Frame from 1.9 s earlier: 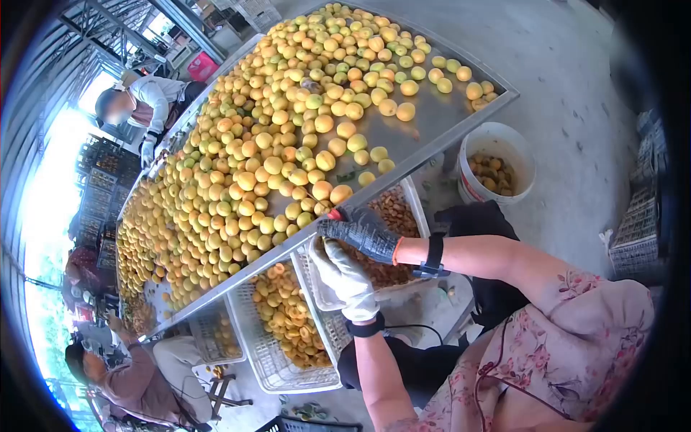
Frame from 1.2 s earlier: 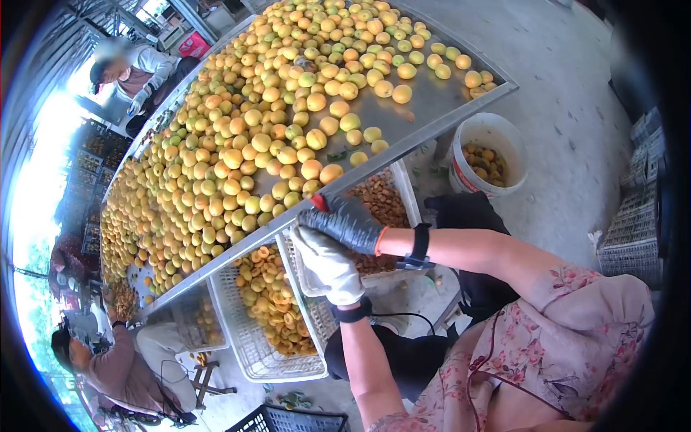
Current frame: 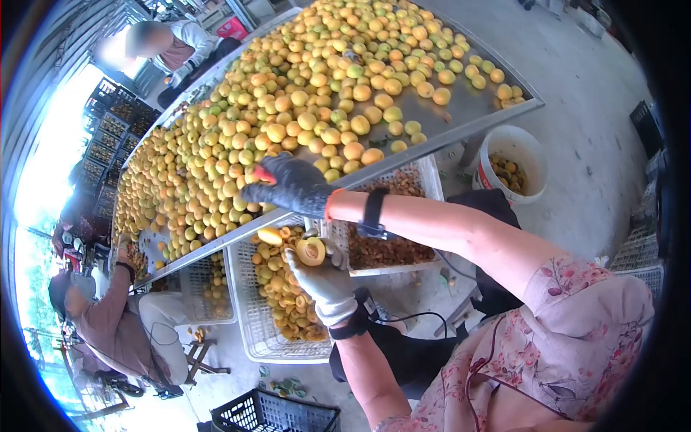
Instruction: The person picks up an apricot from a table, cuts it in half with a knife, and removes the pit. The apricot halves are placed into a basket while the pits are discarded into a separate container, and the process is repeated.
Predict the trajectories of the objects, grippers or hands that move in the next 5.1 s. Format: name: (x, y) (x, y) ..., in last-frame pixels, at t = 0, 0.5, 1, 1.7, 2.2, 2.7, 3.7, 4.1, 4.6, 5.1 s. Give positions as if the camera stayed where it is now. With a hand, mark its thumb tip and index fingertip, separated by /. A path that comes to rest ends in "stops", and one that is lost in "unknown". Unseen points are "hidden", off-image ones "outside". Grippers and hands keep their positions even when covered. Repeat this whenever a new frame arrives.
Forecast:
curved knife with red handle: (257, 171) (368, 121) (388, 121) (388, 121) (387, 124) (398, 116) (355, 134) (329, 166) (362, 131) (349, 140)
yellow apricot: (311, 252) (368, 212) (377, 200) (363, 206) (363, 201) (374, 189) (374, 209) stops
left hand: (284, 248)/(313, 233) (344, 205)/(363, 195) (356, 193)/(365, 180) (346, 201)/(347, 188) (341, 200)/(353, 188) (353, 184)/(364, 169) (355, 188)/(370, 183) (359, 194)/(367, 181) (359, 196)/(368, 190) (367, 188)/(364, 175)
right hand: (248, 196)/(269, 184) (366, 126)/(353, 151) (389, 135)/(375, 121) (385, 122)/(378, 142) (381, 125)/(375, 146) (392, 117)/(388, 135) (349, 161)/(339, 148) (332, 177)/(331, 166) (357, 137)/(356, 147) (343, 152)/(344, 164)

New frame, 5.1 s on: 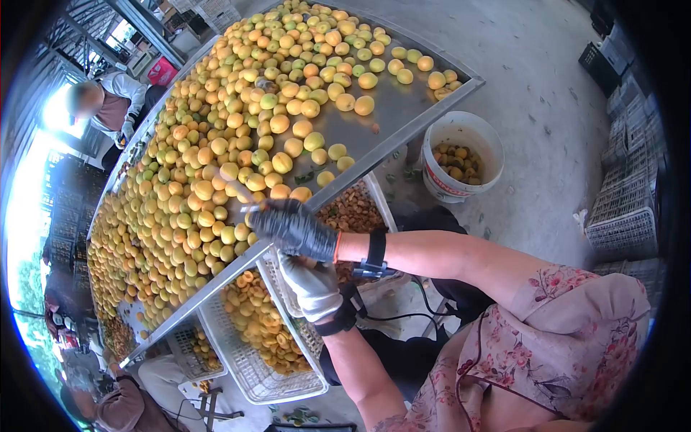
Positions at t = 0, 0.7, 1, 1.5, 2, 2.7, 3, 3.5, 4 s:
curved knife with red handle: (254, 206) (263, 205) (257, 241) (274, 217) (317, 175) (308, 178) (321, 172) (328, 173) (283, 232)
yellow apricot: (307, 260) (313, 267) (321, 270) hidden hidden (312, 251) (306, 248) (303, 234) hidden
left hand: (292, 245)/(287, 229) (325, 254)/(308, 241) (309, 250)/(315, 246) (312, 244)/(313, 234) (277, 246)/(279, 234) (288, 237)/(303, 224) (282, 245)/(292, 232) (282, 230)/(298, 225) (303, 243)/(311, 236)
right hand: (249, 224)/(256, 232) (262, 232)/(254, 231) (260, 272)/(262, 272) (261, 230)/(269, 232) (292, 180)/(293, 194) (284, 188)/(287, 199) (294, 174)/(295, 186) (300, 175)/(299, 187) (271, 236)/(276, 233)

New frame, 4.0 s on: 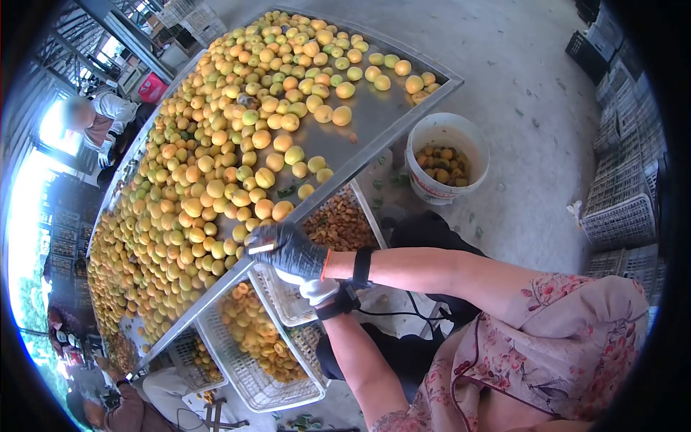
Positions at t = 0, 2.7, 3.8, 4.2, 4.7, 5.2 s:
curved knife with red handle: (262, 247) (278, 191) (294, 151) (271, 222) (258, 280) (253, 278)
orange-yellow apricot: (265, 208) (265, 208) (263, 206) (223, 235) (225, 280) (219, 283)
left hand: (286, 256)/(293, 249) (269, 244)/(286, 235) (267, 205)/(255, 207) (210, 251)/(219, 231) (212, 296)/(223, 271) (214, 295)/(217, 270)
right hand: (251, 252)/(256, 249) (259, 218)/(263, 221) (293, 156)/(289, 163) (283, 227)/(276, 223) (271, 286)/(264, 276) (264, 283)/(260, 274)

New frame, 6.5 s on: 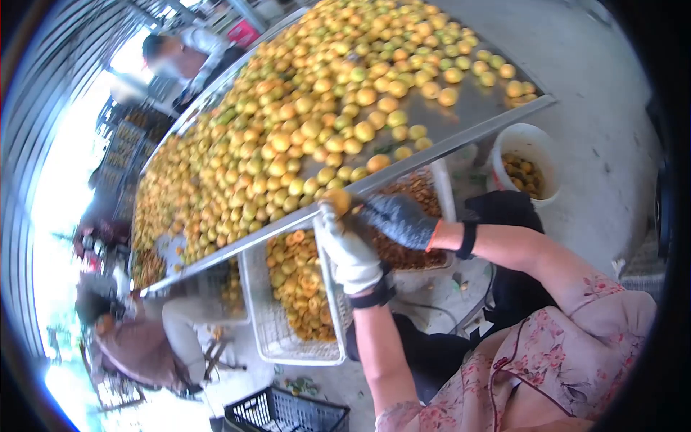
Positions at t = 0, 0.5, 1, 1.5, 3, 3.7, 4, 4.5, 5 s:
curved knife with red handle: (357, 207) (370, 167) (350, 196) (338, 186) (387, 142) (371, 156) (390, 135) (391, 125) (369, 149)
orange-yellow apricot: (337, 202) (363, 195) (354, 206) (343, 218) (383, 216) (366, 213) hidden hidden hidden
large yellow apricot: (280, 141) (280, 141) (280, 141) (280, 141) (280, 141) (280, 141) (280, 141) (282, 139) (287, 154)
left hand: (322, 207)/(334, 194) (365, 196)/(354, 187) (342, 207)/(356, 193) (262, 277)/(281, 259) (352, 209)/(361, 188) (332, 207)/(354, 202) (287, 226)/(285, 229) (290, 147)/(271, 131) (271, 151)/(290, 145)
right hand: (364, 216)/(363, 209) (369, 177)/(363, 181) (348, 206)/(361, 196) (341, 191)/(338, 206) (363, 157)/(359, 147) (354, 166)/(355, 171) (381, 151)/(379, 155) (393, 130)/(384, 131) (380, 151)/(368, 152)

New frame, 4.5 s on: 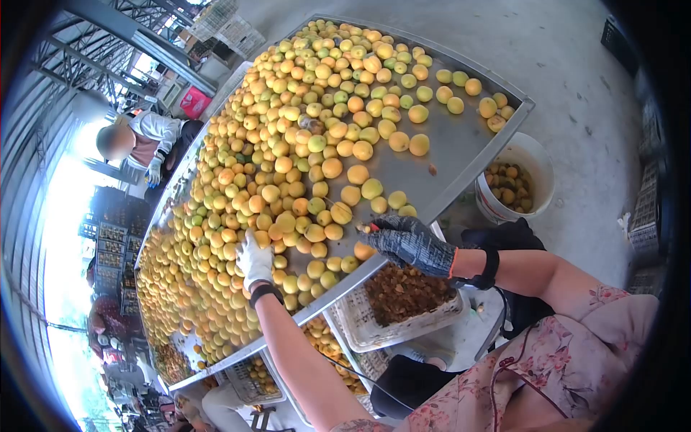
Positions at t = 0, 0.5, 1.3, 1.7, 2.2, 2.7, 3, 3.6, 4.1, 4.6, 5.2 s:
curved knife with red handle: (367, 228) (350, 270) (342, 319) (350, 342) (359, 349) (348, 343) (343, 350) (345, 341) (345, 338) (366, 348) (342, 308)
large yellow apricot: (259, 239) (270, 295) (355, 361) (334, 375) (330, 367) (323, 380) (314, 381) (317, 370) (313, 378) (291, 389) (322, 371)
left hand: (269, 247)/(245, 233) (253, 291)/(269, 276) (328, 344)/(338, 324) (316, 354)/(306, 340) (323, 346)/(292, 348) (324, 362)/(307, 338) (303, 369)/(316, 339) (307, 356)/(312, 335) (304, 366)/(314, 337) (287, 368)/(297, 342) (343, 336)/(334, 325)
right hand: (370, 236)/(361, 234) (363, 272)/(351, 269) (350, 338)/(349, 327) (358, 353)/(349, 337) (372, 356)/(364, 345) (362, 352)/(354, 350) (352, 360)/(342, 354) (355, 345)/(352, 348) (352, 344)/(353, 344) (367, 348)/(363, 339) (338, 320)/(341, 315)

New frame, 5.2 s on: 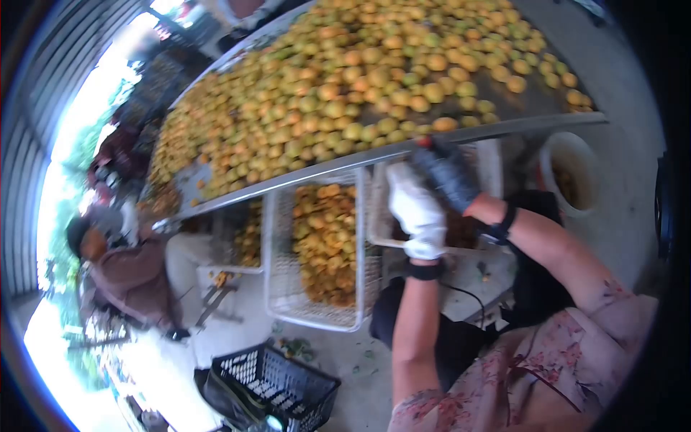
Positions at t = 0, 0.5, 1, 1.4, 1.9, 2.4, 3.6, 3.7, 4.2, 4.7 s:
curved knife with red handle: (423, 141) (422, 120) (428, 124) (414, 143) (474, 87) (458, 107) (443, 114) (438, 121) (421, 180) (452, 148)
large yellow apricot: (393, 166) (429, 161) (412, 165) (405, 178) (437, 179) (432, 187) (408, 169) (405, 169) hidden hidden
left hand: (409, 172)/(401, 161) (341, 192)/(369, 190) (415, 167)/(406, 157) (381, 168)/(392, 152) (404, 158)/(431, 153) (403, 165)/(422, 156) (383, 155)/(409, 151) (379, 161)/(404, 153) (401, 166)/(411, 157) (362, 144)/(338, 145)
right hand: (414, 151)/(415, 152) (424, 146)/(414, 133) (420, 127)/(418, 137) (402, 160)/(404, 157) (455, 92)/(453, 103) (433, 117)/(429, 118) (427, 129)/(423, 126) (425, 135)/(422, 131) (427, 176)/(430, 172) (453, 154)/(459, 154)

